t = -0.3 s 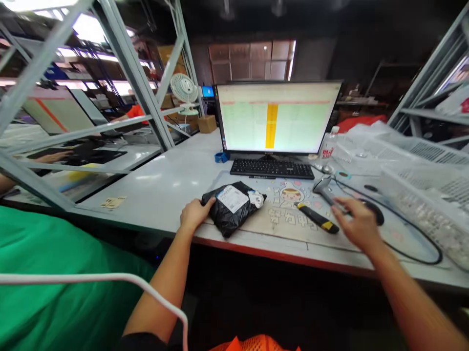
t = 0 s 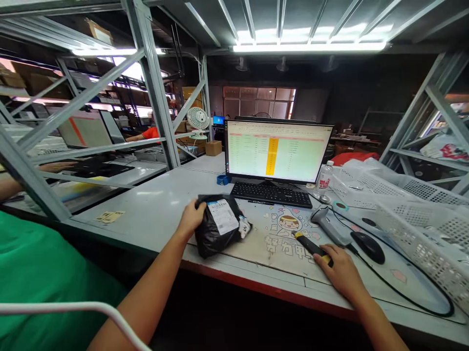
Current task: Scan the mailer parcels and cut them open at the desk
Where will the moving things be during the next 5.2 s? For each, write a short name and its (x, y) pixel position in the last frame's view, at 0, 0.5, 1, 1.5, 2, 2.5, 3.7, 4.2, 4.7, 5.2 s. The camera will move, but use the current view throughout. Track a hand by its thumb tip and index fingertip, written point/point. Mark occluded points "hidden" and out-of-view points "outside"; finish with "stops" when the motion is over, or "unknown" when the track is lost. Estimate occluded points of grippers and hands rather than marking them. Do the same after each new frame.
black plastic mailer bag: (220, 224) (254, 237) (262, 242) (263, 240) (262, 236) (259, 236) (246, 223) (244, 244) (237, 228) (230, 212)
black and yellow utility knife: (312, 248) (320, 243) (287, 245) (281, 235) (311, 244) (313, 248) stops
white and pale yellow pouch: hidden hidden hidden hidden hidden hidden (239, 222) (238, 227) (267, 181) (272, 207)
left hand: (205, 202)/(205, 203) (257, 275)/(268, 264) (247, 226)/(250, 224) (251, 229)/(252, 231) (245, 224)/(244, 229) (259, 218)/(259, 219) (236, 198)/(234, 199) (241, 205)/(242, 202) unknown
right hand: (316, 254)/(318, 247) (324, 251)/(329, 246) (299, 254)/(298, 240) (293, 241)/(295, 229) (317, 252)/(322, 243) (259, 236)/(257, 227) (243, 245)/(246, 253) (246, 240)/(254, 233) (282, 179)/(284, 184) (281, 194)/(287, 204)

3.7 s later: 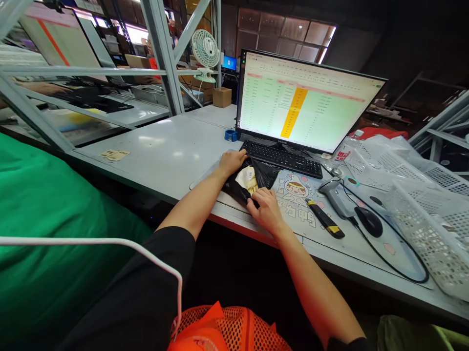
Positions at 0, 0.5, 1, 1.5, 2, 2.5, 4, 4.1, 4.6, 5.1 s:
black plastic mailer bag: (252, 182) (247, 200) (243, 186) (239, 169) stops
white and pale yellow pouch: (247, 179) (245, 184) (287, 140) (284, 170) (277, 175) (268, 189) (267, 200) (267, 201) (266, 201) (264, 204)
gray handheld barcode scanner: (337, 198) (337, 198) (337, 198) (337, 198) (337, 198) (337, 198) (331, 191) (332, 189) (314, 182) (328, 197)
right hand: (248, 201)/(250, 209) (252, 197)/(260, 192) (307, 139)/(306, 147) (298, 158)/(301, 170) (319, 155)/(320, 164) (283, 166)/(294, 169) (324, 202)/(334, 196) (326, 200)/(334, 195) (320, 196)/(318, 194) (327, 204)/(330, 201)

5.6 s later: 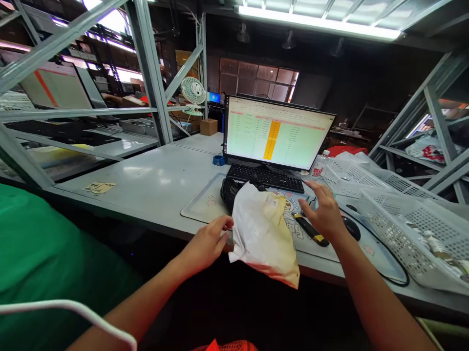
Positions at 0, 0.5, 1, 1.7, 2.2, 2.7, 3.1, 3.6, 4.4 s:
white and pale yellow pouch: (264, 232) (263, 224) (221, 267) (219, 331) (202, 332) outside outside outside outside
left hand: (230, 231)/(233, 228) (235, 267)/(231, 265) (161, 242)/(155, 243) (210, 291)/(207, 267) (187, 313)/(172, 318) outside outside outside/(213, 338) outside/(206, 347)
right hand: (299, 197)/(300, 181) (243, 244)/(246, 225) (241, 311)/(239, 289) (234, 300)/(229, 294) (255, 300)/(251, 297) outside outside outside/(227, 343) outside

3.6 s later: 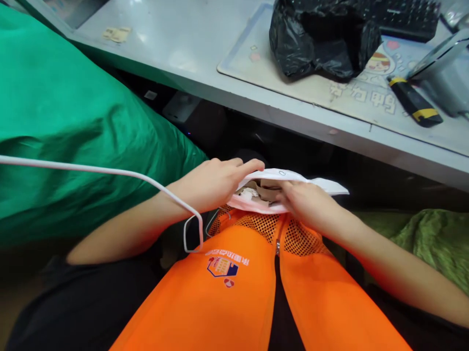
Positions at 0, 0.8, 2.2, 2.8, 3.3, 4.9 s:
white and pale yellow pouch: (275, 190) (280, 194) (259, 181) (231, 178) (283, 174) hidden
left hand: (248, 192)/(263, 176) (240, 191)/(257, 181) (216, 184)/(232, 181) (295, 201)/(291, 202) (215, 131)/(220, 127) unknown
right hand: (277, 199)/(271, 185) (278, 205)/(276, 208) (306, 187)/(299, 184) (301, 204)/(291, 202) (368, 183)/(357, 181) unknown

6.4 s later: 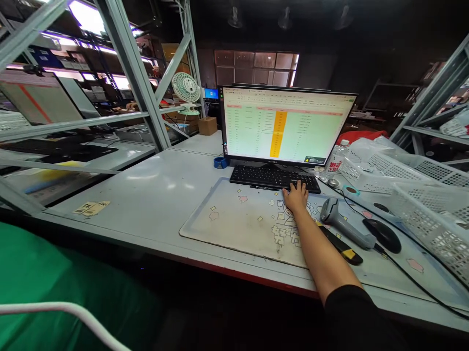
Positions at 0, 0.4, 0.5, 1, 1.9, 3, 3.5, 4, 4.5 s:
black and yellow utility knife: (341, 247) (341, 247) (341, 247) (341, 247) (341, 247) (341, 247) (341, 247) (341, 247) (320, 221)
gray handheld barcode scanner: (344, 222) (344, 222) (344, 222) (344, 222) (343, 196) hidden (346, 216) stops
blue plastic mailer bag: hidden hidden hidden (212, 211) (272, 236) (270, 241) (270, 239) (269, 240) (266, 234)
right hand: (285, 188)/(291, 183) (285, 186)/(294, 179) (285, 186)/(293, 179) (293, 179)/(294, 172) (337, 214)/(344, 214) unknown

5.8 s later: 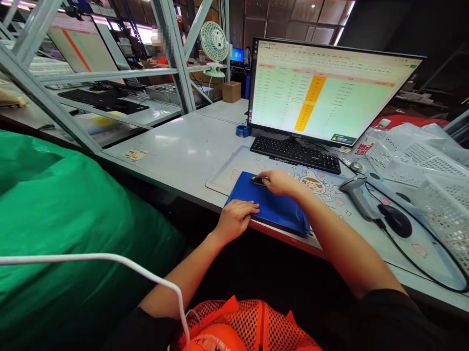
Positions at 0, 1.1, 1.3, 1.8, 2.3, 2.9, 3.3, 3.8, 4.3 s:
black and yellow utility knife: (265, 181) (334, 203) (345, 213) stops
left hand: (249, 213)/(260, 213) (282, 205)/(282, 202) (281, 204)/(281, 203) (280, 204)/(282, 203) (279, 205)/(279, 206) (278, 205)/(282, 203) (279, 202)/(280, 204) (279, 214)/(277, 217) (272, 212)/(276, 210)
right hand: (264, 179)/(256, 178) (328, 201)/(329, 191) (305, 184)/(304, 174) (286, 180)/(282, 175) (285, 180)/(281, 176) (283, 182)/(280, 176) (283, 183)/(280, 176) (282, 184)/(277, 177) (279, 205)/(267, 190)

